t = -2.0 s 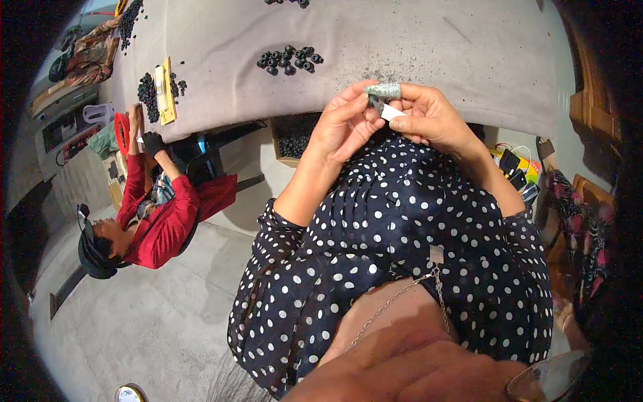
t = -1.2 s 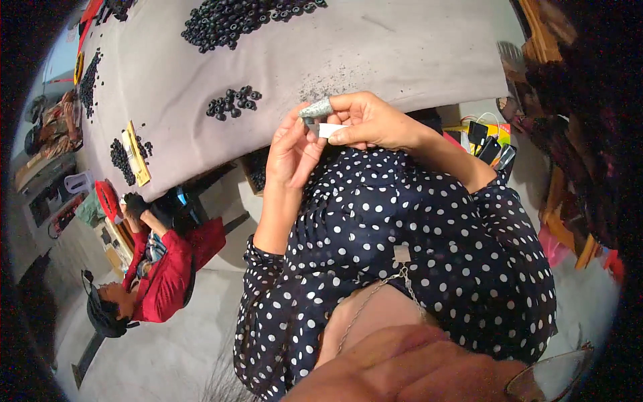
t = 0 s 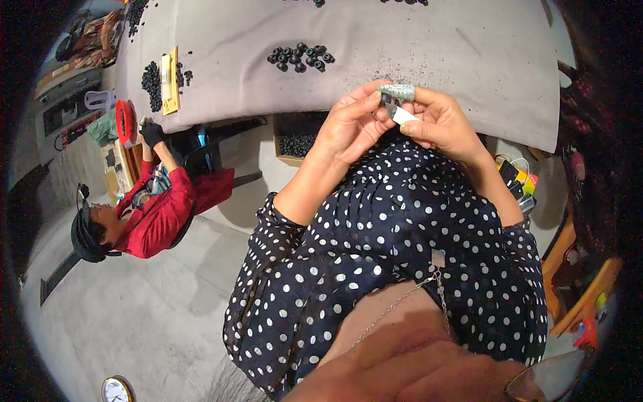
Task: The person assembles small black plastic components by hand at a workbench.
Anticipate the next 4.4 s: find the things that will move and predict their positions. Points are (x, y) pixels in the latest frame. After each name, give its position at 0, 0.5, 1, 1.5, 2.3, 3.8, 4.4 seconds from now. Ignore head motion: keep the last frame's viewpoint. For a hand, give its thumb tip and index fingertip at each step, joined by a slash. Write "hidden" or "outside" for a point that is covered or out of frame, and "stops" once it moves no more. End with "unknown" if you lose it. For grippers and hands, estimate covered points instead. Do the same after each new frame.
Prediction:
white-handled trimming knife: (403, 116) (402, 115) (401, 112) (414, 92) (412, 94) stops
small black plastic ring: (386, 98) (385, 100) (387, 105) (278, 100) hidden hidden hidden
handful of black plastic rings: (300, 57) (300, 57) (300, 57) (300, 57) (300, 57) (286, 48) hidden
left hand: (374, 93)/(387, 83) (374, 94)/(388, 85) (374, 100)/(388, 90) (272, 99)/(280, 95) (287, 56)/(276, 48) (296, 45)/(286, 44) (283, 32)/(278, 34)
right hand: (403, 125)/(385, 97) (404, 126)/(384, 99) (402, 123)/(386, 105) (413, 99)/(403, 81) (410, 101)/(401, 84) (407, 102)/(401, 94) (407, 102)/(399, 89)

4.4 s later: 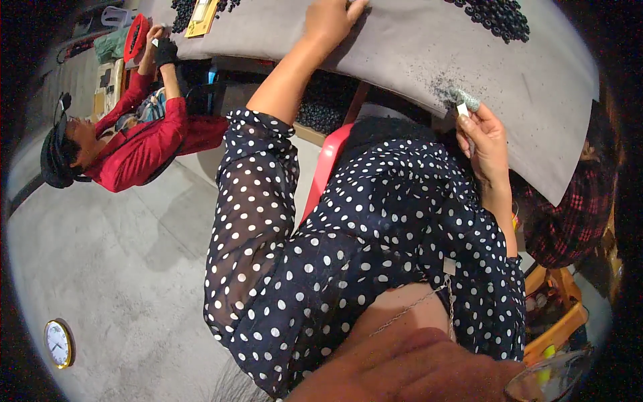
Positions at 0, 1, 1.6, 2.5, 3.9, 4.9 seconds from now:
white-handled trimming knife: (463, 111) (458, 109) (455, 108) (455, 110) (450, 112) (443, 114)
left hand: outside (305, 68)/(311, 75) (320, 45)/(311, 43) (315, 13)/(318, 19) (330, 85)/(326, 85) (322, 100)/(319, 93)
right hand: (460, 115)/(455, 100) (456, 114)/(451, 99) (453, 113)/(447, 96) (452, 117)/(446, 102) (447, 119)/(441, 105) (435, 122)/(427, 110)

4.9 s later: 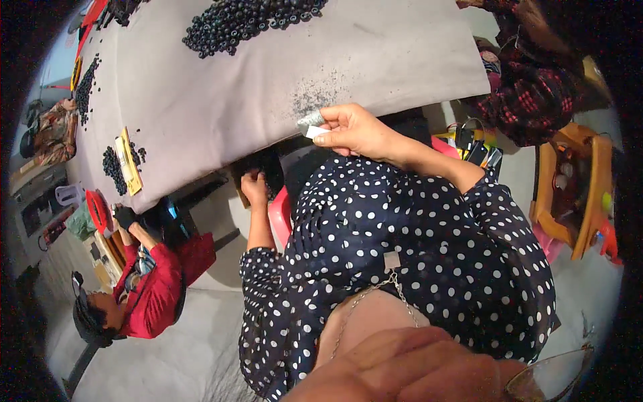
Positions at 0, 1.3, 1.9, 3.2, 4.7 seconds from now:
white-handled trimming knife: (315, 132) (399, 55) (415, 53) (403, 51) (366, 61)
greenish tape finger wrap: hidden hidden hidden (380, 8) (318, 80)
left hand: (259, 177)/(253, 175) (322, 26)/(349, 28) (361, 30)/(371, 33) (382, 16)/(386, 17) (315, 91)/(319, 86)
right hand: (313, 144)/(303, 140) (393, 64)/(381, 53) (423, 49)/(409, 42) (400, 56)/(396, 47) (340, 71)/(340, 71)

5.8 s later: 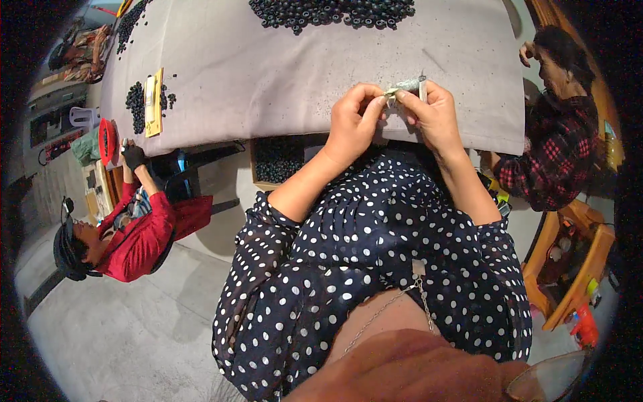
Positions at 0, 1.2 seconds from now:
white-handled trimming knife: (423, 91) (401, 96)
left hand: (383, 103)/(383, 99) (367, 114)/(377, 110)
right hand: (399, 93)/(400, 98) (387, 104)/(391, 104)

